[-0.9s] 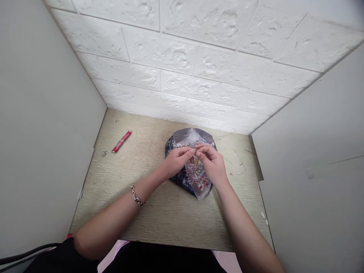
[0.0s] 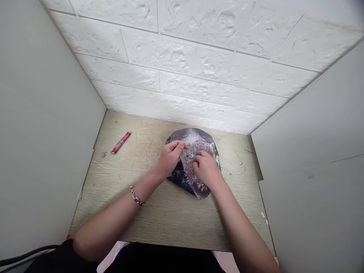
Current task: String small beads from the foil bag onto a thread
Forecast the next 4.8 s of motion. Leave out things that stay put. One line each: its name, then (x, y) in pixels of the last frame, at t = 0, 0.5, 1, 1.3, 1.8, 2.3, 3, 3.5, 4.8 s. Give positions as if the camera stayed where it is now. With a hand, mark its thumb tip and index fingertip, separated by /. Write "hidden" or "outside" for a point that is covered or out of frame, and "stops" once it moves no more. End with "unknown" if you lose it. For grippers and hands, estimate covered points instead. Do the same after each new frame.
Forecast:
thin thread with small beads: (187, 148) (187, 148) (188, 148) (188, 149) (189, 150) (196, 152) (195, 152) (194, 153) (199, 160)
left hand: (185, 142)/(187, 150) (186, 144)/(188, 151) (186, 144)/(188, 151) (186, 144)/(189, 151) (189, 146)/(190, 154) (195, 155)/(196, 161) (194, 154)/(194, 161) (194, 154)/(194, 162) (199, 161)/(199, 167)
right hand: (197, 161)/(192, 165) (190, 159)/(188, 164) (193, 161)/(188, 160) (193, 161)/(190, 162) (195, 155)/(191, 156) (200, 149)/(199, 148) (199, 150)/(198, 149) (195, 153)/(192, 151) (300, 119)/(284, 122)

